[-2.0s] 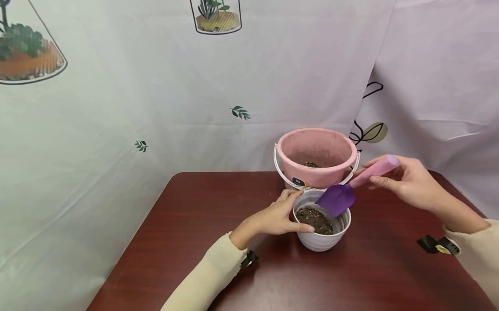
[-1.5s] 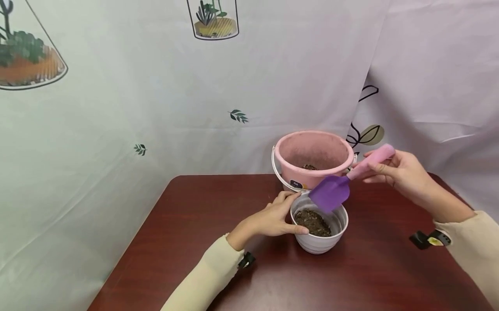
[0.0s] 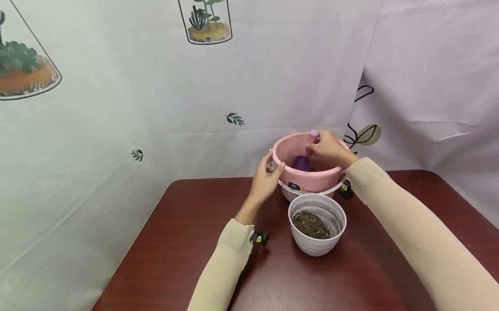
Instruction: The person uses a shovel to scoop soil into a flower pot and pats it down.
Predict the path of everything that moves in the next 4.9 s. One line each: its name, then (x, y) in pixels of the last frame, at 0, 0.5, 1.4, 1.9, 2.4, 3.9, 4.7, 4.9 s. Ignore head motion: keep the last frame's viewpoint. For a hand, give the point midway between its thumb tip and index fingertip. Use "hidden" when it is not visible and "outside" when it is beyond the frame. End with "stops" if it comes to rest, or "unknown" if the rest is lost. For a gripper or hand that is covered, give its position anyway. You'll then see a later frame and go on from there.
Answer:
purple shovel with pink handle: (306, 155) (306, 157) (306, 157) (306, 157) (307, 156) (322, 145) (343, 157) (347, 172)
left hand: (276, 157) (276, 157) (276, 157) (277, 157) (276, 158) (276, 158) (291, 196) (296, 208)
right hand: (307, 145) (305, 151) (302, 156) (301, 154) (307, 146) (333, 131) (357, 145) (362, 159)

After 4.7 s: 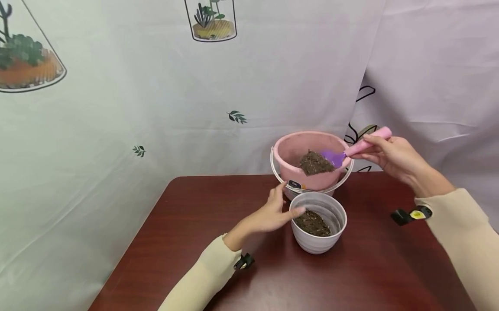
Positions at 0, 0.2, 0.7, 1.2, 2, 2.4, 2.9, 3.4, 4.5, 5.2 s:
purple shovel with pink handle: (345, 155) (348, 170) (349, 190) (349, 190) (344, 186) (345, 180) (343, 139) (312, 146) (308, 156) (308, 157)
left hand: (292, 194) (297, 206) (301, 211) (301, 212) (301, 212) (300, 209) (282, 171) (276, 155) stops
right hand: (358, 143) (363, 158) (360, 177) (361, 175) (356, 173) (358, 167) (360, 127) (319, 133) (307, 151) (304, 155)

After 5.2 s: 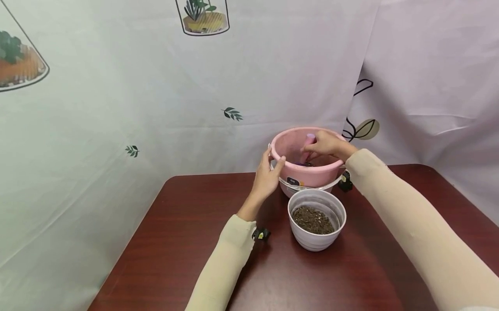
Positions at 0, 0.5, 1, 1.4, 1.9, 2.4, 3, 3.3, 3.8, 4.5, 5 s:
purple shovel with pink handle: (306, 153) (306, 152) (307, 150) (312, 146) (322, 139) (327, 139) (346, 160) (349, 180) (350, 183) (341, 176) (335, 133)
left hand: (275, 151) (276, 152) (274, 152) (274, 152) (274, 152) (268, 151) (290, 193) (299, 207) (300, 208) (298, 209) (286, 205)
right hand: (302, 152) (301, 151) (310, 139) (319, 133) (333, 126) (337, 126) (361, 148) (365, 165) (363, 170) (353, 161) (349, 117)

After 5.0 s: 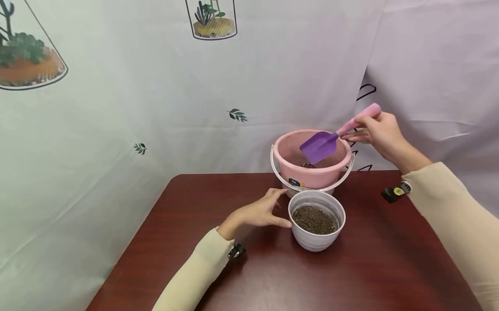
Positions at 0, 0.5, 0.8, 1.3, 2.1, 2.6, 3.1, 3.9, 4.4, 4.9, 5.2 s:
purple shovel with pink handle: (337, 136) (310, 143) (309, 149) (307, 153) (307, 155) (308, 155) (308, 155) (314, 146) (323, 143) (339, 140) (349, 148)
left hand: (287, 205) (278, 155) (279, 154) (280, 154) (281, 154) (280, 154) (280, 154) (280, 154) (280, 155) (282, 166) (294, 186)
right hand: (351, 121) (315, 127) (310, 136) (308, 145) (303, 154) (303, 157) (306, 149) (324, 133) (335, 130) (351, 130) (365, 138)

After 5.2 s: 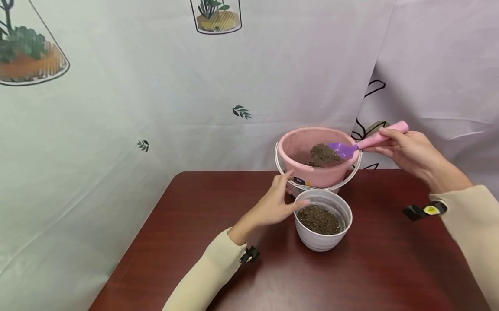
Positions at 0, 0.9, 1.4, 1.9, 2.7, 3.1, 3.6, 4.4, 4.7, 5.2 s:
purple shovel with pink handle: (356, 147) (352, 189) (353, 186) (358, 182) (357, 177) (358, 136) (333, 139) (316, 151) (317, 145) (317, 152)
left hand: (299, 185) (307, 209) (307, 210) (307, 210) (303, 202) (284, 161) (285, 150) stops
right hand: (374, 136) (366, 175) (368, 173) (372, 167) (373, 159) (376, 123) (339, 127) (316, 141) (318, 136) (317, 143)

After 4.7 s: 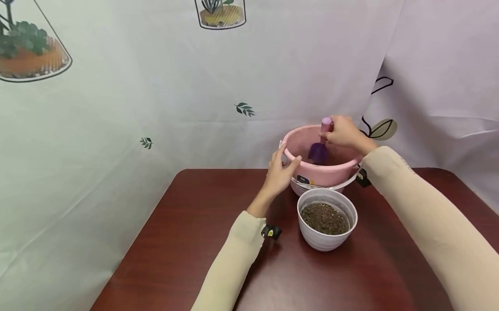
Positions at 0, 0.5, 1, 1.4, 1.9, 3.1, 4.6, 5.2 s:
purple shovel with pink handle: (322, 143) (322, 150) (322, 152) (323, 153) (322, 154) (324, 143) (366, 167) (348, 194)
left hand: (291, 149) (290, 149) (290, 149) (291, 150) (290, 150) (291, 149) (308, 202) (312, 208)
right hand: (322, 134) (322, 141) (318, 149) (318, 153) (317, 156) (333, 132) (381, 156) (358, 182)

